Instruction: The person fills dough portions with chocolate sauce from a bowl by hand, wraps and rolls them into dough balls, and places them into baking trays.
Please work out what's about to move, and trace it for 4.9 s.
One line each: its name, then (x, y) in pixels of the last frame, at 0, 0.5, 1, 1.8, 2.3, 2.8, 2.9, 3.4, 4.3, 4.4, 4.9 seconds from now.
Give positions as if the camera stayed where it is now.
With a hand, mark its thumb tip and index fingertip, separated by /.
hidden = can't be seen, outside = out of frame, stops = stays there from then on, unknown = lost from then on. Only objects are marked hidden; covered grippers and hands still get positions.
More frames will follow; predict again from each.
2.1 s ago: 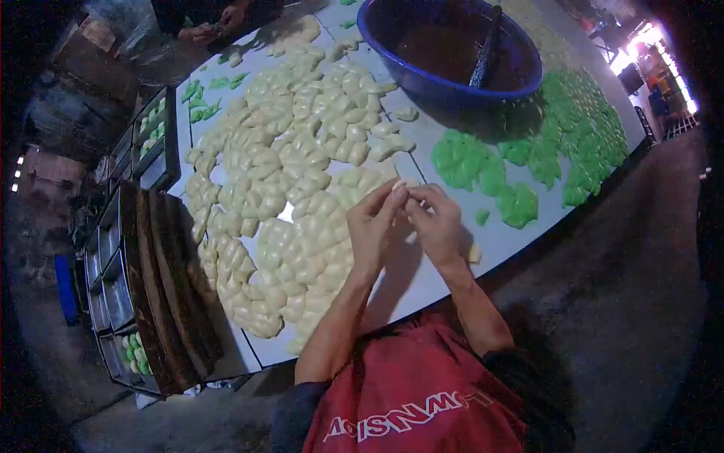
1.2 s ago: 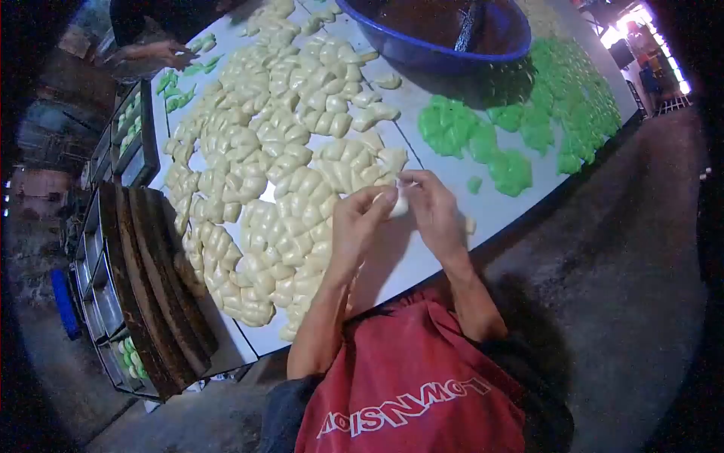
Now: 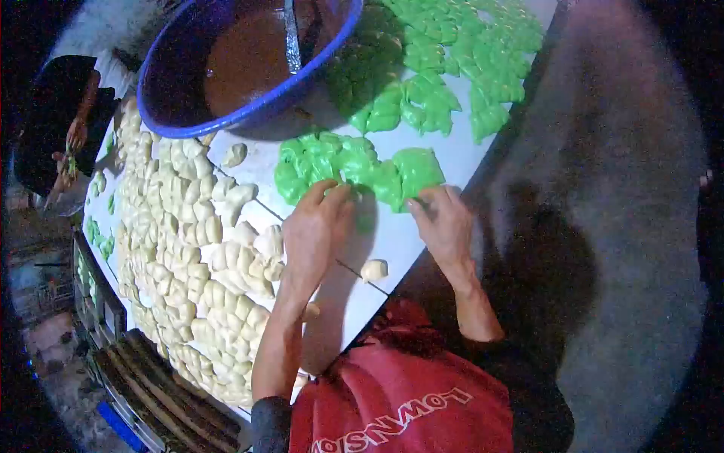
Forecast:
green dough portion: hidden (392, 168) (392, 168) (399, 157) (396, 163) (395, 159) (409, 149) (423, 162) (439, 153) (450, 154) (369, 165)
left hand: (347, 207)/(345, 187) (351, 180)/(352, 151) (378, 177)/(377, 146) (384, 176)/(380, 153) (384, 175)/(383, 159) (382, 176)/(382, 163) (378, 180)/(381, 172) (390, 186)/(383, 147) (411, 166)/(418, 156) (399, 169)/(407, 156) (360, 186)/(354, 165)
right hand: (411, 204)/(424, 196) (386, 169)/(394, 160) (394, 176)/(392, 159) (413, 156)/(400, 144) (413, 165)/(401, 152) (395, 170)/(392, 155) (408, 159)/(406, 151) (429, 170)/(422, 149) (432, 168)/(429, 151) (444, 161)/(439, 151) (378, 170)/(375, 153)

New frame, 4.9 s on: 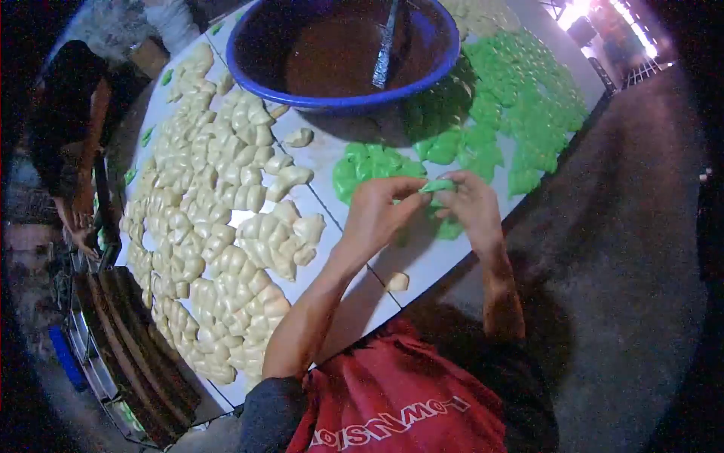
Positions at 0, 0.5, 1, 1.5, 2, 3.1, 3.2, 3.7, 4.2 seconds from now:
green dough portion: (437, 187) (347, 152) (317, 121) (292, 97) (283, 230) (292, 281) (291, 287) (314, 298) (319, 307)
left hand: (425, 202)/(421, 184) (393, 156)/(345, 109) (291, 232)/(290, 214) (287, 184)/(299, 168) (279, 239)/(283, 220) (294, 281)/(299, 267) (287, 281)/(299, 270) (320, 319)/(307, 289) (291, 294)/(268, 265)
right hand: (440, 194)/(440, 179) (358, 128)/(353, 121) (312, 105)/(312, 101) (281, 69)/(282, 73) (297, 254)/(285, 216) (300, 270)/(306, 260) (300, 283)/(301, 266) (319, 303)/(323, 289) (302, 238)/(296, 219)

